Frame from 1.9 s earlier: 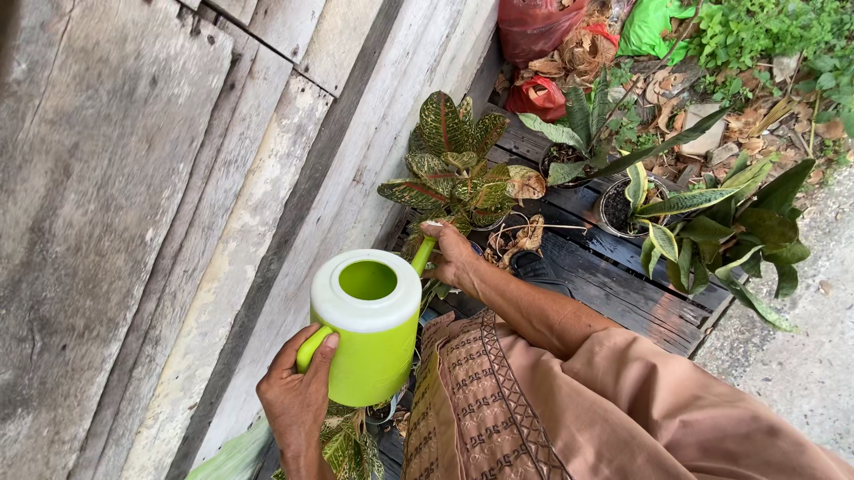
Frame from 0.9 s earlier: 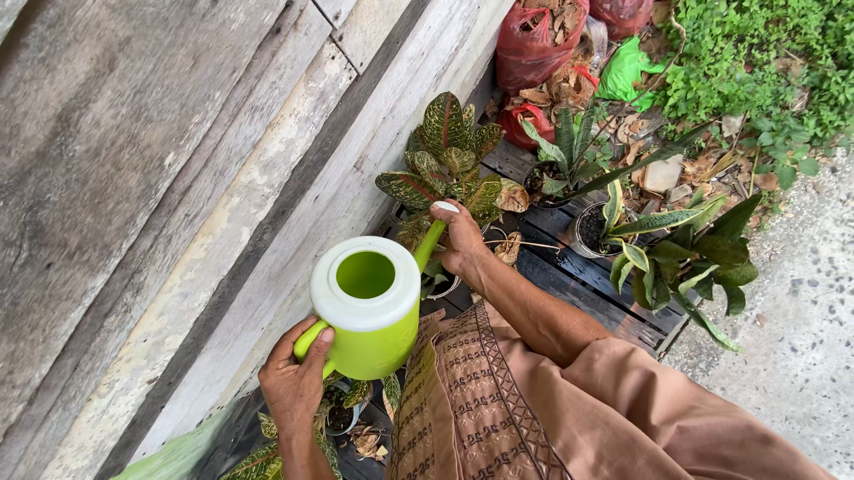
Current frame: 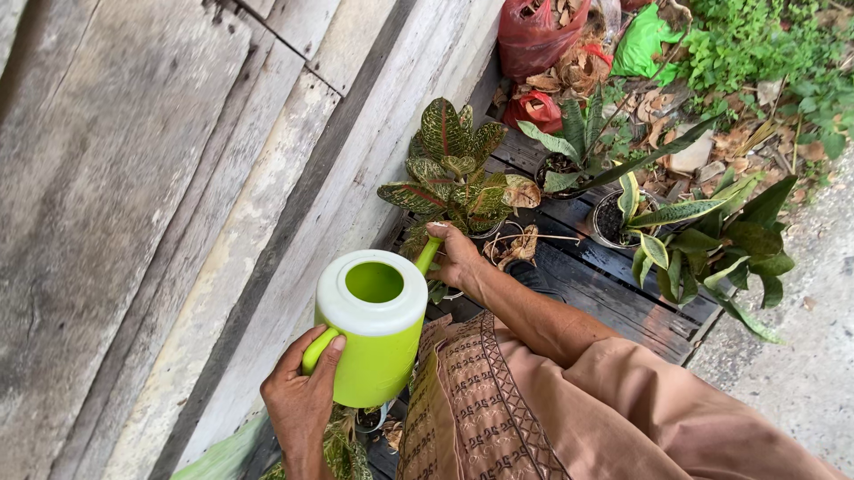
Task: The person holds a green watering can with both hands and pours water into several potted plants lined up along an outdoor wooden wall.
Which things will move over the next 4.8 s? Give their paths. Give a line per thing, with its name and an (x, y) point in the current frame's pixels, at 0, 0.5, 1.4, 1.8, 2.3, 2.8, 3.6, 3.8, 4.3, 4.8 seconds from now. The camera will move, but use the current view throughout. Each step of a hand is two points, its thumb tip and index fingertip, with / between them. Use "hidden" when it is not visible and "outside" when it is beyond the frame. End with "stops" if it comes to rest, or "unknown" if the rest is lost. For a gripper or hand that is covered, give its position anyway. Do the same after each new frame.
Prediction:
green watering can with white top: (372, 323) (376, 307) (404, 292) (445, 262) (477, 218) (448, 244) (383, 309) (381, 305) (388, 309) (403, 306)
left hand: (336, 343)/(320, 330) (340, 327)/(325, 312) (363, 316)/(351, 299) (420, 272)/(406, 253) (458, 223)/(442, 205) (412, 257)/(400, 242) (346, 329)/(330, 317) (351, 320)/(335, 309) (359, 336)/(342, 322) (360, 352)/(349, 339)
right hand: (429, 226)/(431, 228) (435, 215)/(435, 214) (479, 201)/(486, 191) (520, 190)/(518, 188) (546, 153)/(543, 153) (533, 174)/(544, 165) (440, 215)/(441, 211) (427, 213)/(427, 214) (430, 213)/(431, 213) (475, 206)/(486, 185)

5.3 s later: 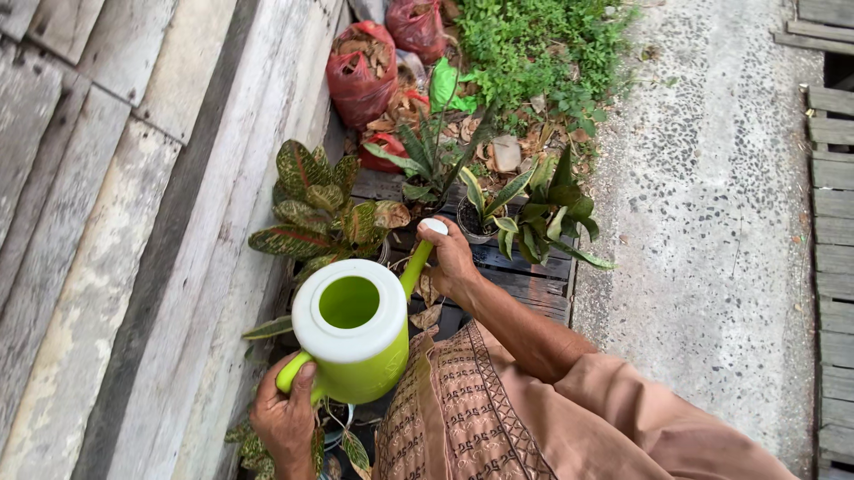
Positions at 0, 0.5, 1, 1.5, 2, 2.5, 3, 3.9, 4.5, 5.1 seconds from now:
green watering can with white top: (354, 328) (410, 285) (427, 243) (430, 238) (427, 246) (417, 255) (414, 257) (394, 273) (439, 227) (455, 215)
left hand: (308, 368)/(299, 356) (383, 293)/(368, 281) (415, 240)/(398, 229) (403, 242)/(387, 231) (396, 254)/(381, 238) (400, 254)/(384, 240) (402, 254)/(388, 236) (358, 282)/(346, 266) (430, 221)/(413, 206) (451, 211)/(435, 193)
right hand: (422, 229)/(432, 216) (472, 213)/(474, 213) (482, 189)/(484, 189) (497, 180)/(501, 180) (500, 185)/(505, 183) (484, 194)/(482, 197) (480, 196)/(475, 200) (477, 201)/(480, 200) (502, 176)/(504, 180) (516, 169)/(517, 174)

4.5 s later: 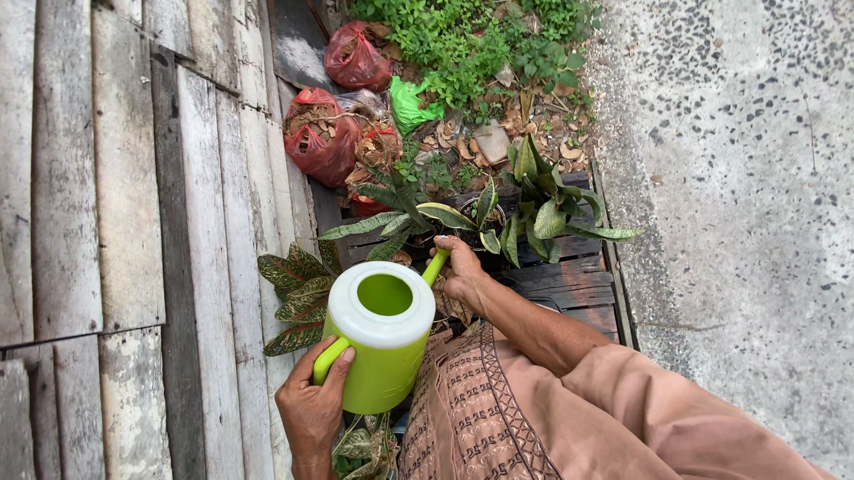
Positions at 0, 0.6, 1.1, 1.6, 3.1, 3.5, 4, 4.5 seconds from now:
green watering can with white top: (378, 333) (386, 319) (360, 358) (373, 356) (394, 324) (372, 347) (400, 343) (445, 318)
left hand: (348, 353)/(332, 341) (359, 340)/(342, 325) (318, 397)/(305, 380) (333, 389)/(319, 370) (353, 359)/(338, 341) (330, 380)/(319, 363) (363, 374)/(348, 357) (426, 342)/(411, 321)
right hand: (435, 240)/(441, 241) (444, 230)/(450, 230) (429, 255)/(444, 239) (444, 256)/(450, 248) (471, 228)/(485, 213) (443, 253)/(460, 237) (471, 246)/(476, 242) (516, 228)/(516, 226)

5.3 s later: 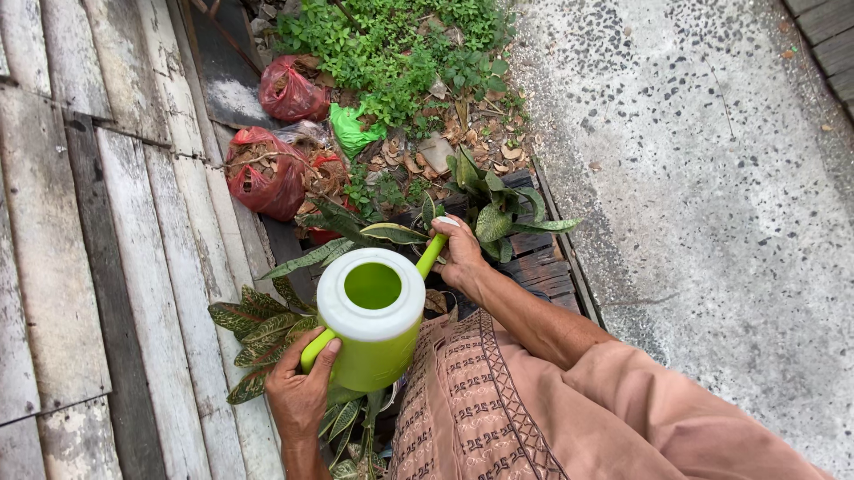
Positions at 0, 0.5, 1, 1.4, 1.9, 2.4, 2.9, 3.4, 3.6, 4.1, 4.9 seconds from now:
green watering can with white top: (371, 317) (345, 351) (364, 346) (383, 338) (370, 347) (343, 360) (350, 359) (360, 356) (356, 353) (325, 355) (347, 344)
left hand: (334, 344)/(320, 329) (301, 379)/(289, 364) (324, 370)/(309, 352) (351, 354)/(335, 337) (330, 371)/(316, 355) (298, 392)/(288, 379) (308, 386)/(294, 376) (328, 372)/(308, 363) (323, 370)/(305, 363) (285, 389)/(271, 382) (313, 366)/(297, 354)
right hand: (434, 223)/(445, 214) (405, 251)/(418, 240) (429, 249)/(432, 246) (443, 243)/(441, 249) (431, 248)/(438, 240) (403, 255)/(418, 241) (402, 253)/(410, 244) (403, 257)/(408, 254) (400, 256)/(407, 252) (371, 256)/(384, 243) (400, 249)/(405, 247)

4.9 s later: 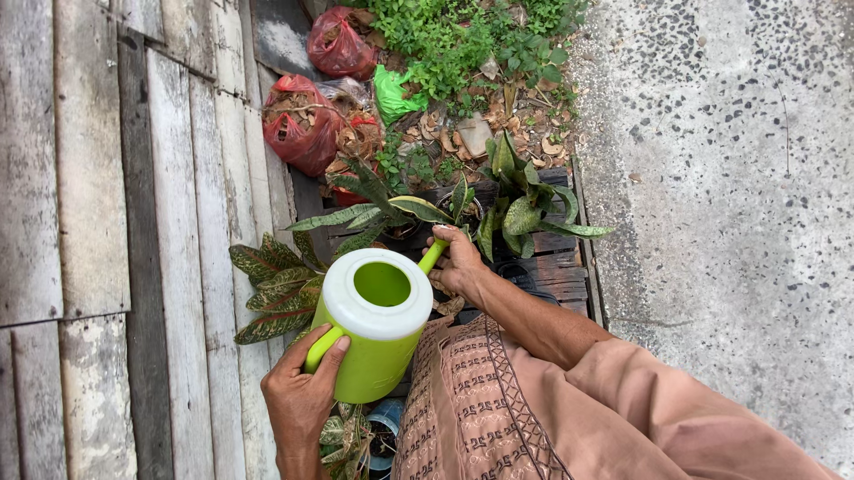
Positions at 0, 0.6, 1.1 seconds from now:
green watering can with white top: (374, 323) (426, 275) (403, 276)
left hand: (342, 343)/(326, 328) (406, 288)/(387, 271) (367, 296)/(353, 278)
right hand: (435, 230)/(440, 228) (492, 199)/(495, 198) (480, 193)/(491, 184)

